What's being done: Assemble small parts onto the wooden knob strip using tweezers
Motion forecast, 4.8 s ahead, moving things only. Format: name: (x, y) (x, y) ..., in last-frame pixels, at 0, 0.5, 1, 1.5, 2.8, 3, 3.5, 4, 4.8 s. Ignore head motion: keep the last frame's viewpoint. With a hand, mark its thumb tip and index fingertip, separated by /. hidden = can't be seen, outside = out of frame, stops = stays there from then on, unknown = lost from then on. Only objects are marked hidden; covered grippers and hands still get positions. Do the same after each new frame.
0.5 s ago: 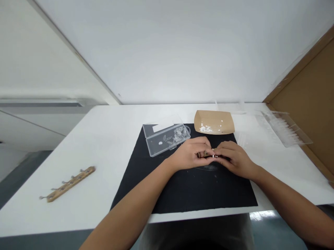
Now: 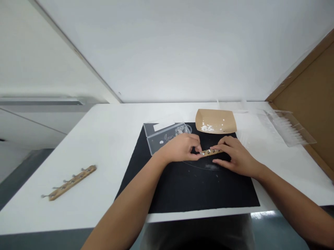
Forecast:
left hand: (202, 155)/(201, 155) (204, 155)/(204, 154) (203, 155)/(206, 155) (209, 155)/(210, 149) (219, 154)/(221, 150) (219, 154)/(221, 152) (220, 157)/(222, 153) (216, 152)/(220, 152) (215, 158)/(214, 158)
right hand: (215, 161)/(211, 149) (216, 158)/(211, 148) (217, 154)/(212, 150) (218, 154)/(213, 141) (222, 155)/(220, 156) (222, 155)/(220, 156) (224, 153)/(223, 159) (222, 152)/(222, 159) (219, 154)/(220, 161)

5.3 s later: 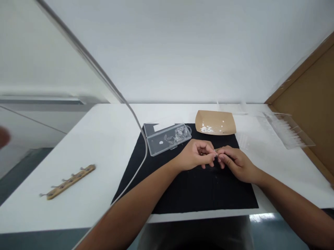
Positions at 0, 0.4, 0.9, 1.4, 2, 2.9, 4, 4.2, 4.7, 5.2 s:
left hand: (220, 158)/(215, 159) (220, 159)/(219, 157) (221, 161)/(219, 158) (220, 159)/(222, 160) (220, 165)/(219, 162) (221, 158)/(223, 152) (218, 154)/(222, 152) (218, 156)/(218, 156) (217, 157)/(215, 158) (217, 157)/(215, 158)
right hand: (219, 155)/(217, 163) (220, 155)/(218, 162) (222, 157)/(219, 158) (223, 156)/(220, 158) (221, 160)/(223, 166) (226, 154)/(227, 167) (222, 158)/(222, 160) (220, 159)/(221, 162) stops

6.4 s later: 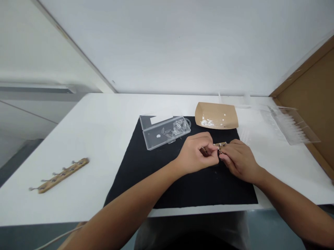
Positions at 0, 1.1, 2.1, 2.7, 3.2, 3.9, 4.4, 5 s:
left hand: (216, 152)/(215, 155) (217, 151)/(217, 154) (215, 151)/(214, 155) (214, 153)/(212, 157) (219, 154)/(214, 157) (222, 160)/(222, 159) (224, 162)/(222, 157) (222, 156)/(227, 153)
right hand: (220, 155)/(221, 159) (220, 154)/(220, 158) (220, 154)/(221, 158) (220, 155)/(223, 164) (224, 152)/(227, 165) (221, 158)/(217, 156) (221, 155)/(221, 153) (223, 159)/(221, 157)

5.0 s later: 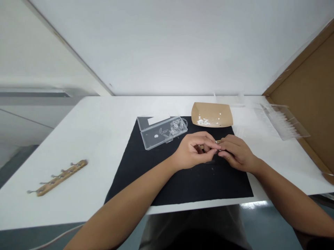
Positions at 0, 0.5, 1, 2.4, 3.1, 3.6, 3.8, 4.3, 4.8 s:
left hand: (217, 152)/(221, 149) (218, 148)/(220, 145) (212, 147)/(215, 146) (212, 154)/(213, 152) (207, 145)/(208, 144) (205, 145)/(204, 143) (205, 145)/(204, 144) (204, 142)/(204, 141) (206, 146)/(203, 145)
right hand: (218, 155)/(216, 153) (221, 148)/(224, 156) (217, 150)/(216, 150) (215, 153)/(214, 153) (213, 148)/(211, 140) stops

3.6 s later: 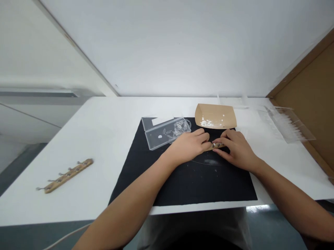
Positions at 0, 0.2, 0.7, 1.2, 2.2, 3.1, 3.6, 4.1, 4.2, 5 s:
small metal knob: hidden hidden hidden hidden (214, 145) (223, 142) (220, 147) stops
left hand: (209, 146)/(207, 145) (209, 146)/(208, 145) (207, 143)/(208, 143) (210, 148)/(207, 147) (212, 152)/(208, 147) (221, 158)/(219, 136) (218, 152)/(223, 148) (221, 150)/(222, 148) (221, 150)/(221, 148) (218, 148)/(224, 146)
right hand: (215, 149)/(215, 143) (215, 148)/(214, 143) (215, 148)/(215, 143) (215, 148)/(215, 143) (214, 147)/(213, 144) (222, 143)/(222, 143) (222, 148)/(220, 148) (222, 150)/(220, 149) stops

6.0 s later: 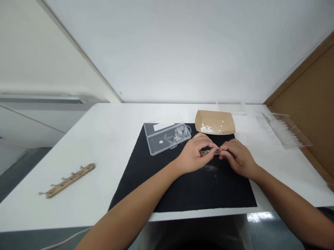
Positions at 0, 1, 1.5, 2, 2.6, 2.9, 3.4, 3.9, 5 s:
left hand: (218, 150)/(219, 151) (219, 154)/(219, 151) (218, 153)/(217, 150) (220, 155)/(222, 153) (220, 154)/(223, 152) (217, 151)/(219, 150) (214, 151)/(214, 155) (213, 153)/(213, 155) (219, 158)/(219, 156)
right hand: (221, 152)/(220, 157) (220, 153)/(219, 153) (220, 152)/(218, 154) (223, 152)/(224, 165) (223, 154)/(224, 164) (219, 153)/(222, 163) (216, 154)/(220, 165) (217, 154)/(220, 165) (221, 157)/(223, 165)

